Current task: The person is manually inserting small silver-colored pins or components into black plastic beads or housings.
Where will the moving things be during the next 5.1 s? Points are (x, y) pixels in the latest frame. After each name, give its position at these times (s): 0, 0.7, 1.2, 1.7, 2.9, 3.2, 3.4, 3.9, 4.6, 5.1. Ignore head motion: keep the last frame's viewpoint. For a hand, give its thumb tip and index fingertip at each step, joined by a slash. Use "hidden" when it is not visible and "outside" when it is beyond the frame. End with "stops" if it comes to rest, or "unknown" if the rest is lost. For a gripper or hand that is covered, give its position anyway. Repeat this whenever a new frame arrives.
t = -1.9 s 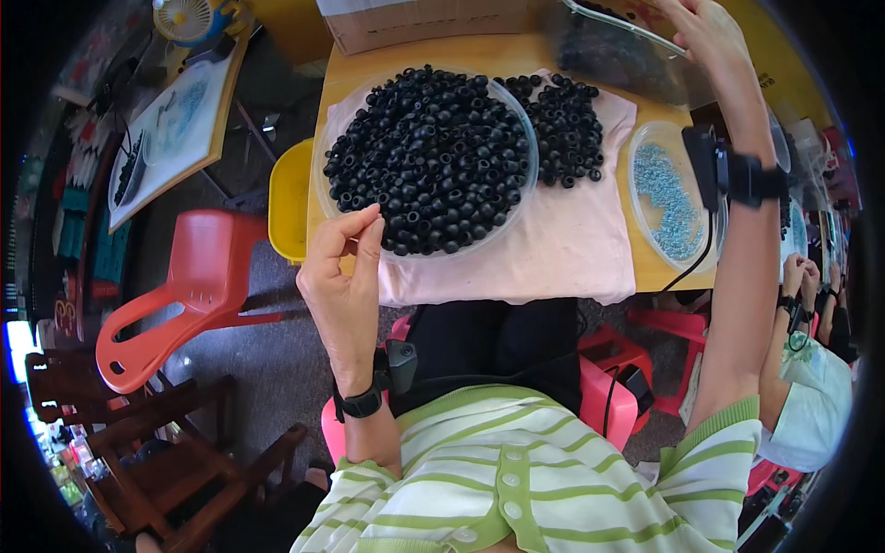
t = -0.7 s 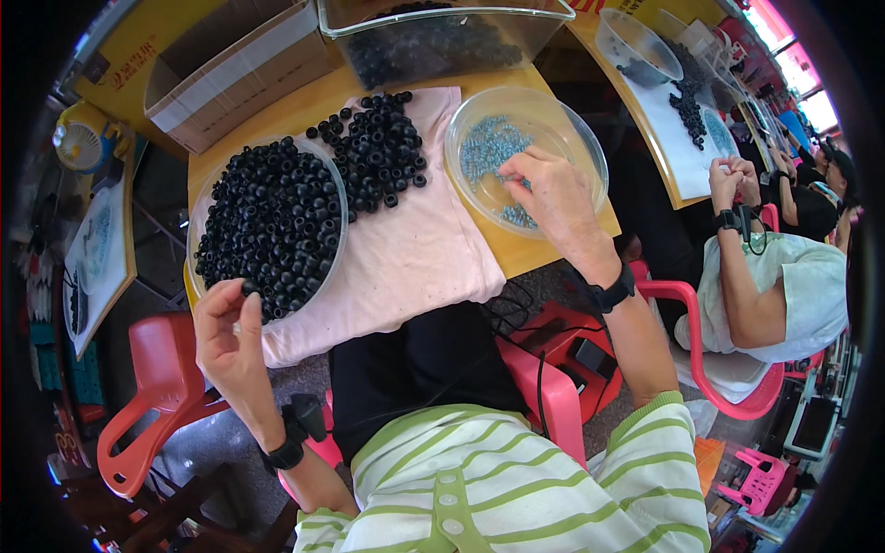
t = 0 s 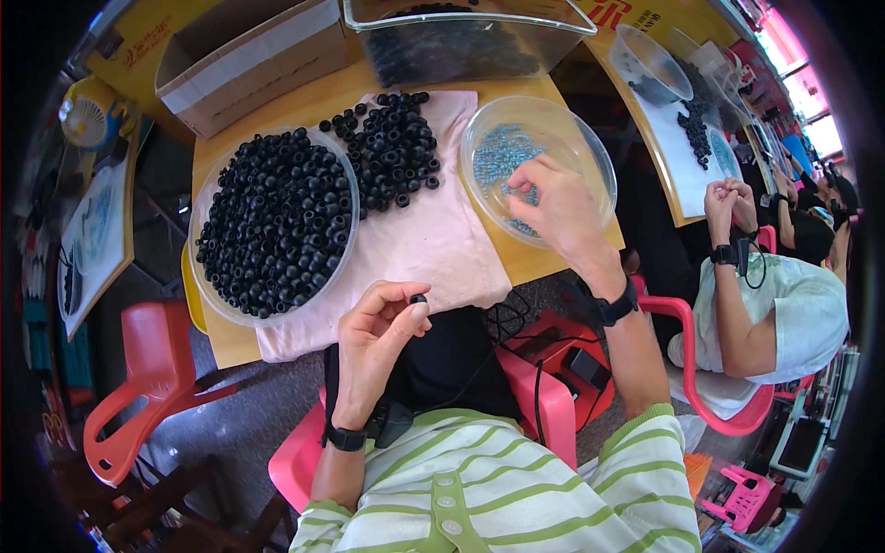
left hand: (420, 308)/(420, 286) (400, 285)/(415, 277) (415, 275)/(414, 260) (411, 271)/(407, 258) (409, 280)/(405, 251) (411, 279)/(409, 264) (408, 275)/(404, 264) (416, 282)/(408, 260) (415, 281)/(411, 269) (420, 283)/(415, 269)
right hand: (516, 197)/(519, 188) (444, 267)/(441, 251) (435, 268)/(438, 263) (430, 258)/(431, 269) (434, 264)/(431, 265) (433, 269)/(430, 273) (435, 270)/(432, 272) (438, 263)/(434, 262) (436, 269)/(436, 275) (432, 266)/(432, 272)

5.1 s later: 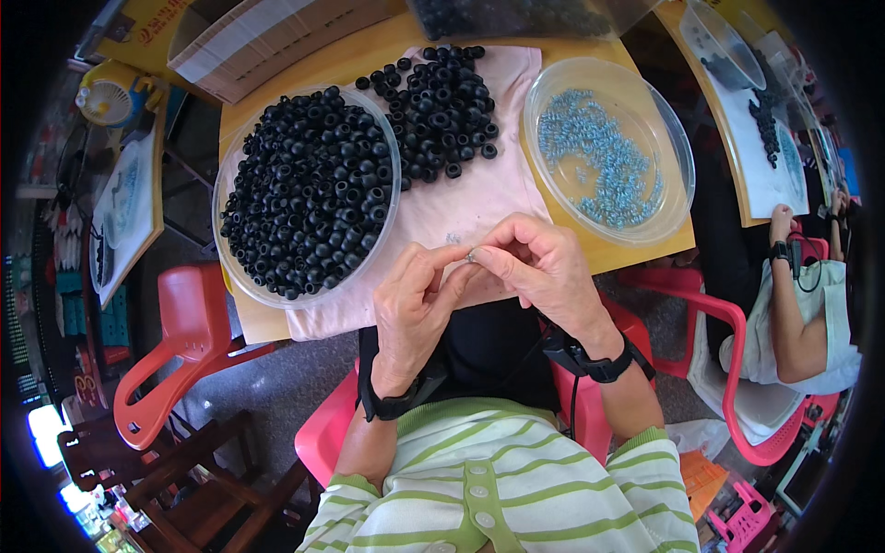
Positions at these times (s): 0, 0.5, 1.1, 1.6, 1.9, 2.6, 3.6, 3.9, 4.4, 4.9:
black plastic bead housing: hidden hidden (418, 303) (416, 328) (409, 335) (419, 342) (349, 358) (347, 363) (366, 365) (389, 357)
small silver springs: (472, 256) (473, 249) (487, 236) (453, 333) (496, 275) (420, 352) hidden hidden hidden hidden
small black plastic plunger: hidden hidden hidden hidden hidden hidden hidden hidden (312, 233) (491, 241)
left hand: (469, 266)/(463, 251) (449, 268)/(444, 249) (432, 319)/(435, 283) (406, 340)/(409, 294) (400, 349)/(400, 302) (420, 357)/(402, 334) (339, 368)/(334, 352) (340, 376)/(331, 358) (355, 376)/(349, 361) (380, 366)/(376, 345)
right hand: (483, 250)/(483, 256) (487, 256)/(488, 251) (494, 244)/(493, 234) (474, 335)/(474, 325) (512, 284)/(511, 271) (443, 352)/(426, 348) (346, 267)/(326, 255) (329, 255)/(315, 250) (333, 236)/(332, 232) (509, 250)/(506, 242)

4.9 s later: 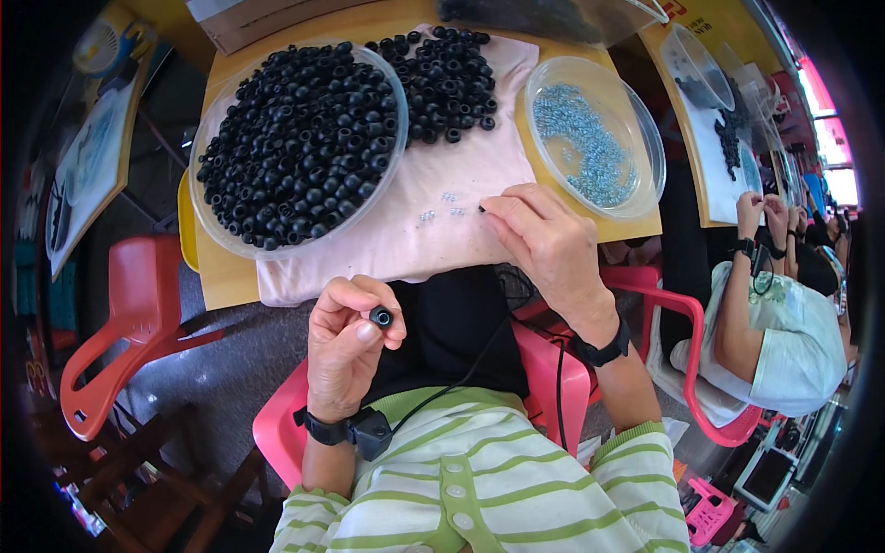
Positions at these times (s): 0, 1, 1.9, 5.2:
black plastic bead housing: (380, 317) (438, 272) (456, 278) hidden
small black plastic plunger: (483, 209) (467, 246) (459, 265) hidden
left hand: (371, 327)/(366, 304) (422, 282)/(427, 255) (440, 286)/(444, 274) (321, 318)/(293, 326)
right hand: (500, 219)/(499, 210) (477, 249)/(482, 237) (477, 290)/(475, 262) unknown

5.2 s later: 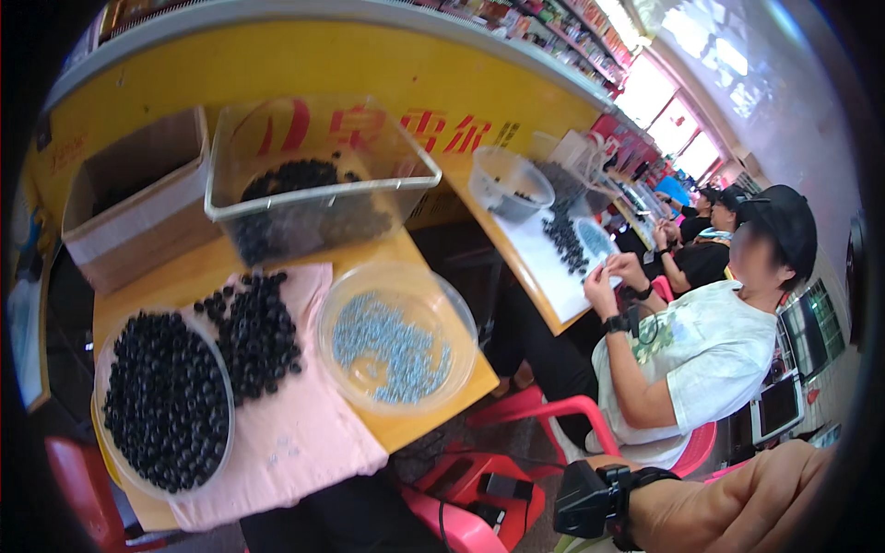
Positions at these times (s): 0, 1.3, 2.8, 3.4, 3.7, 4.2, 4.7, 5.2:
black plastic bead housing: hidden hidden (169, 450) (263, 489) (290, 492) (291, 501) (269, 494) (258, 493)
small silver spring: hidden hidden hidden hidden (314, 480) (289, 501) (265, 489) hidden
left hand: (236, 526)/(217, 533) (125, 518)/(125, 512) (179, 464)/(164, 450) (263, 498)/(252, 478) (289, 501)/(284, 482) (288, 513)/(285, 494) (271, 507)/(263, 489) (262, 505)/(260, 484)

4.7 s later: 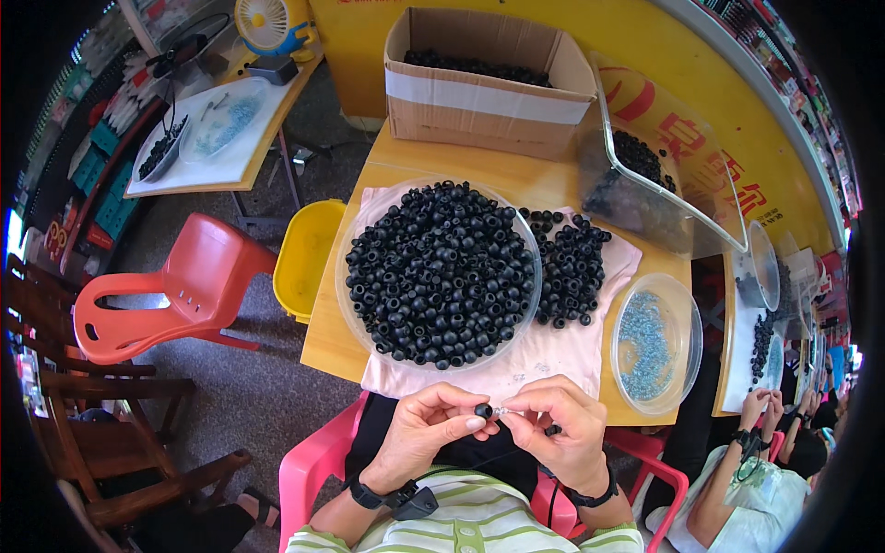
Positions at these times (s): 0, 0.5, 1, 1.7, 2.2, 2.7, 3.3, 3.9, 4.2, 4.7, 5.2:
black plastic bead housing: (483, 411) (484, 409) (468, 413) (477, 409) (499, 406) (494, 413) (538, 423) (535, 421) (533, 423) hidden hidden
small black plastic plunger: hidden hidden hidden (491, 272) (551, 381) (553, 396) (555, 422) (546, 418) hidden hidden hidden
left hand: (476, 422)/(480, 403) (475, 418)/(485, 399) (458, 418)/(469, 404) (469, 415)/(476, 403) (495, 414)/(495, 400) (484, 420)/(488, 407) (527, 431)/(534, 413) (520, 425)/(531, 415) (515, 427)/(528, 415) (498, 373)/(501, 351) (500, 344)/(501, 324)
right hand: (505, 417)/(509, 403) (498, 423)/(495, 404) (518, 303)/(521, 294) (506, 282)/(508, 271) (554, 389)/(558, 379) (553, 403)/(549, 390) (560, 428)/(560, 413) (546, 432)/(554, 412) (533, 432)/(549, 409) (610, 330)/(620, 304) (677, 189)/(691, 188)

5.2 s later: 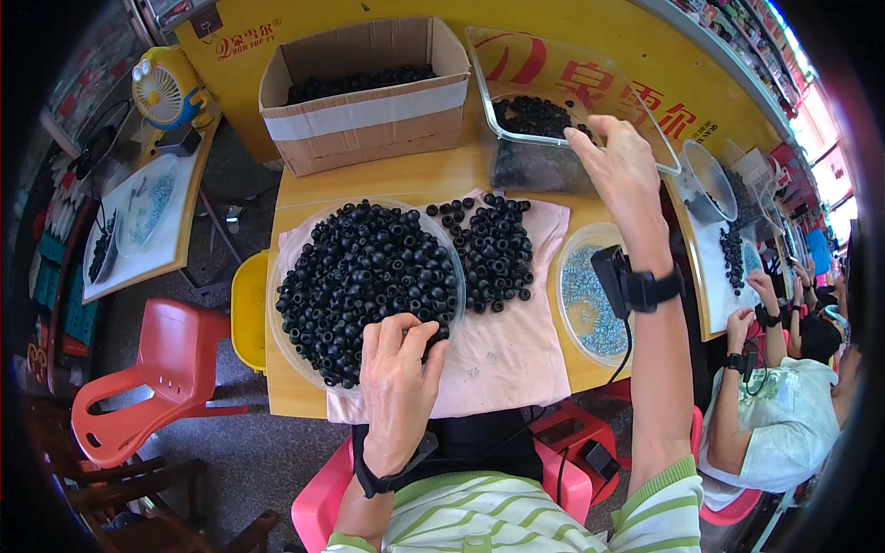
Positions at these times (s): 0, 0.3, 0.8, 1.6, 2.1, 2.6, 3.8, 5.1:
black plastic bead housing: hidden hidden (435, 340) (470, 367) (477, 391) (471, 403) (481, 420) (472, 414)
small black plastic plunger: hidden hidden hidden hidden (487, 389) hidden (513, 359) (503, 385)
left hand: (439, 347)/(432, 328) (430, 347)/(426, 333) (424, 352)/(430, 334) (467, 377)/(470, 360) (469, 403)/(476, 385) (468, 415)/(468, 394) (475, 428)/(478, 412) (469, 423)/(465, 411)
right hand: (575, 136)/(592, 130) (535, 314)/(539, 292) (486, 362)/(483, 351) (487, 371)/(485, 358) (498, 397)/(503, 389) (511, 368)/(515, 357) (498, 431)/(492, 413) (508, 368)/(514, 363)

